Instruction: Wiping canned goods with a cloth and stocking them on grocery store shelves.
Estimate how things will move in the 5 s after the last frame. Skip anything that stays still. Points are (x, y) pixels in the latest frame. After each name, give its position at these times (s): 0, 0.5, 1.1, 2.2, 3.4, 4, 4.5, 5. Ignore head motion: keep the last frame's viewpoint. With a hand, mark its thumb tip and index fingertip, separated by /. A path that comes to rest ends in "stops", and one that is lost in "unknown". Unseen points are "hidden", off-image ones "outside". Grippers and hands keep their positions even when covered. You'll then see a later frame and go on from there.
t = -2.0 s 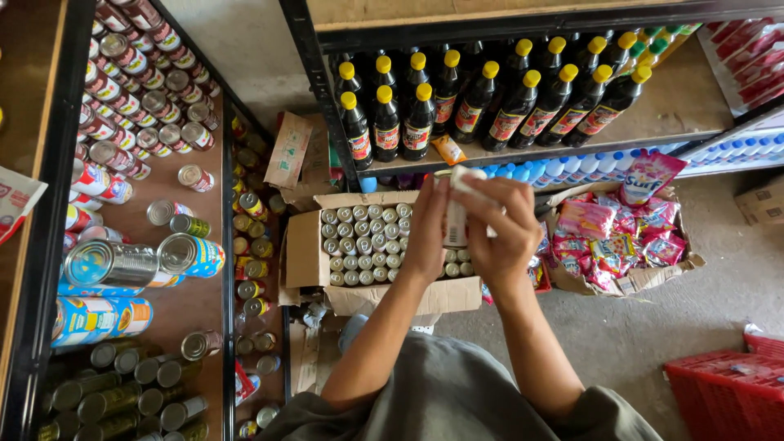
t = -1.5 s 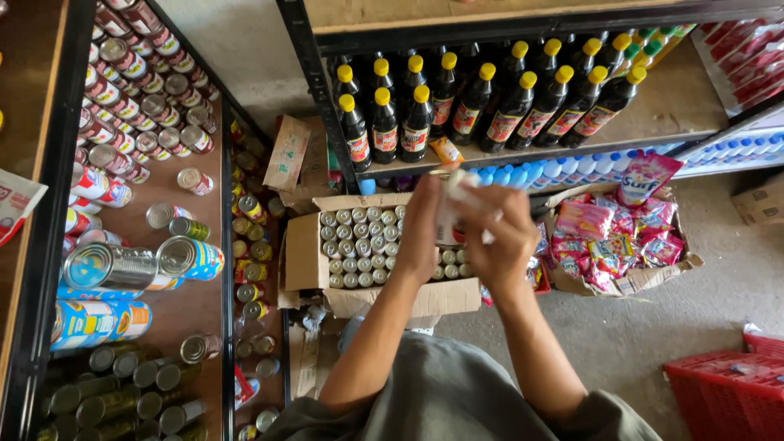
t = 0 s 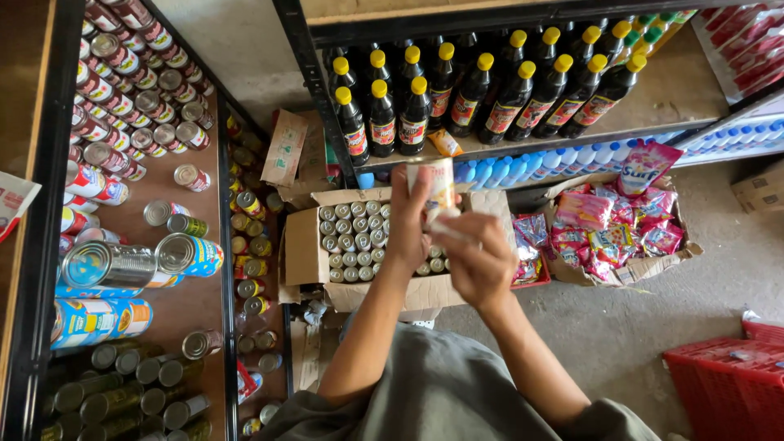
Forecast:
white and orange labeled tuna can: (434, 192) (440, 193) (457, 205) (450, 204) (452, 208) (446, 207) (445, 197) (436, 196)
small white wiping cloth: (443, 220) (444, 223) (473, 193) (466, 197) (465, 193) (458, 190) (452, 206) (446, 222)
left hand: (429, 176)/(432, 165) (431, 178)/(447, 164) (450, 184)/(457, 168) (432, 184)/(457, 189) (441, 180)/(453, 187) (430, 181)/(454, 180) (448, 175)/(458, 167) (418, 176)/(448, 167)
right hand: (447, 231)/(434, 235) (451, 229)/(433, 235) (473, 207)/(456, 209) (465, 216)/(446, 219) (466, 208)/(450, 215) (465, 207)/(445, 211) (460, 220)/(447, 223) (450, 231)/(439, 237)

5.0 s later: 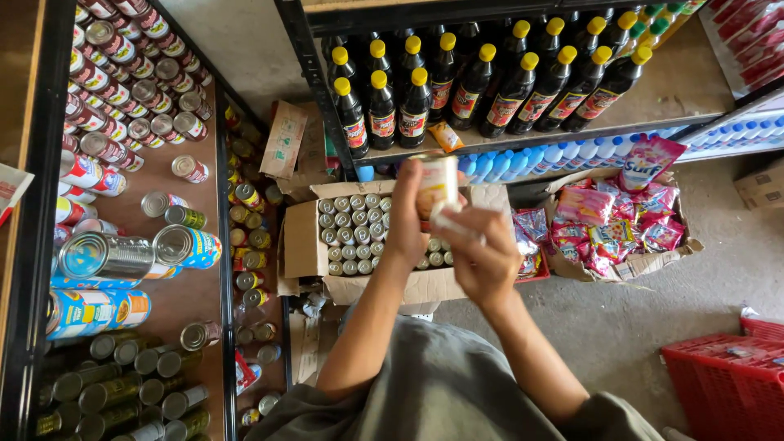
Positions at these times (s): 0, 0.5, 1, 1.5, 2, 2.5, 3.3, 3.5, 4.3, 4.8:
white and orange labeled tuna can: (436, 189) (448, 198) (460, 201) (461, 210) (454, 207) (455, 213) (448, 208) (453, 210) (444, 207) (452, 207)
small white wiping cloth: (446, 216) (452, 213) (490, 191) (492, 206) (477, 216) (474, 206) (459, 219) (469, 197) (464, 220) (485, 212)
left hand: (418, 168)/(449, 159) (443, 171)/(464, 184) (478, 227)/(477, 171) (483, 235)/(483, 183) (473, 224)/(473, 180) (482, 226)/(480, 186) (471, 229)/(470, 185) (476, 224)/(471, 184) (467, 226)/(461, 179) (477, 219)/(474, 178)
right hand: (450, 224)/(438, 231) (462, 220)/(450, 229) (503, 202)/(489, 197) (503, 210)/(495, 203) (478, 219)/(474, 218) (474, 208)/(473, 206) (463, 218)/(458, 218) (471, 201)/(464, 204) (465, 216)/(463, 215) (476, 201)/(476, 196)

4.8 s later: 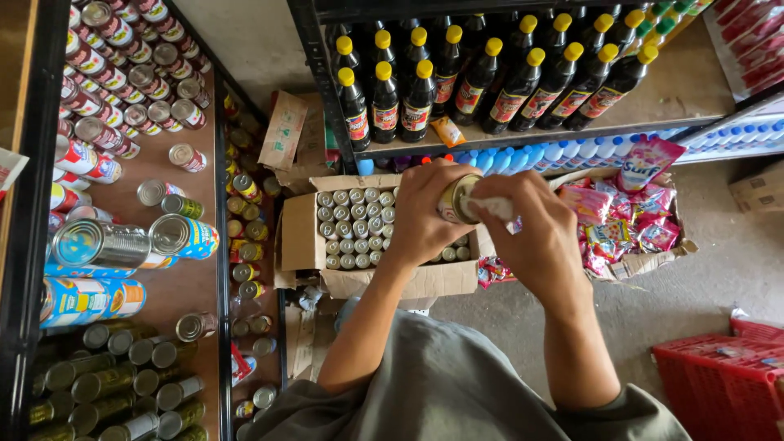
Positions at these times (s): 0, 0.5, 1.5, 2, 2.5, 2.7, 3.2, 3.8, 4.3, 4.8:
white and orange labeled tuna can: (457, 200) (461, 196) (436, 181) (445, 178) (435, 174) (434, 176) (435, 159) (438, 144) (436, 143) (433, 150)
small white wiping cloth: (492, 206) (499, 205) (523, 191) (476, 192) (448, 202) (464, 188) (461, 178) (463, 158) (452, 171) (452, 174)
left hand: (482, 212)/(481, 171) (480, 205)/(481, 166) (442, 175)/(446, 153) (433, 161)/(460, 160) (420, 157)/(452, 162) (422, 156)/(443, 162) (423, 132)/(449, 141) (420, 122)/(450, 132) (423, 123)/(459, 135) (421, 127)/(451, 137)
right hand: (483, 194)/(483, 189) (488, 193)/(488, 181) (526, 190)/(528, 173) (487, 188)/(471, 188) (453, 197)/(443, 196) (460, 187)/(449, 186) (459, 178)/(451, 176) (462, 162)/(454, 159) (452, 174)/(446, 172) (454, 177)/(446, 175)

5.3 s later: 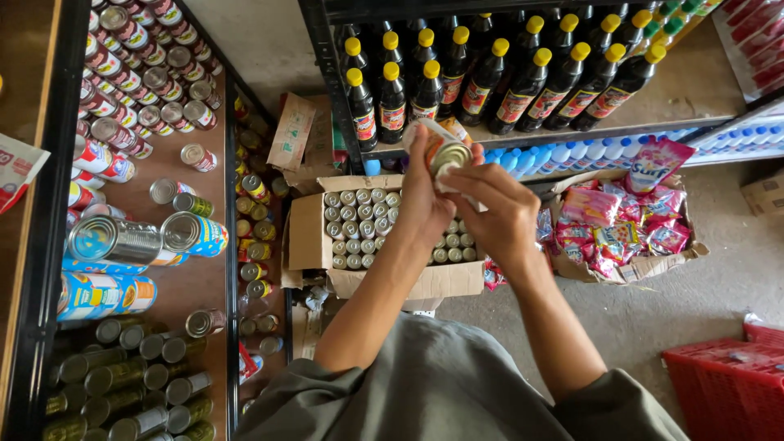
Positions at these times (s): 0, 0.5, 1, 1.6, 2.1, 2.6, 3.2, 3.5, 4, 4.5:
white and orange labeled tuna can: (439, 149) (440, 158) (440, 154) (443, 158) (427, 160) (404, 143) (379, 133) (373, 142) (358, 131) (404, 113)
small white wiping cloth: (446, 179) (465, 165) (458, 174) (464, 177) (440, 174) (400, 157) (349, 163) (340, 158) (353, 140) (425, 102)
left hand: (425, 129)/(452, 138) (427, 133)/(452, 146) (426, 130)/(452, 141) (430, 136)/(454, 148) (416, 133)/(441, 147) (391, 119)/(417, 137) (373, 117)/(400, 125) (369, 131)/(382, 120) (354, 107)/(357, 103) (398, 89)/(403, 89)
right hand: (450, 179)/(443, 180) (465, 170)/(455, 176) (458, 174)/(451, 177) (461, 169)/(449, 173) (441, 174)/(430, 176) (402, 157)/(394, 160) (363, 163)/(346, 162) (351, 168)/(330, 152) (355, 144)/(340, 138) (434, 108)/(418, 95)

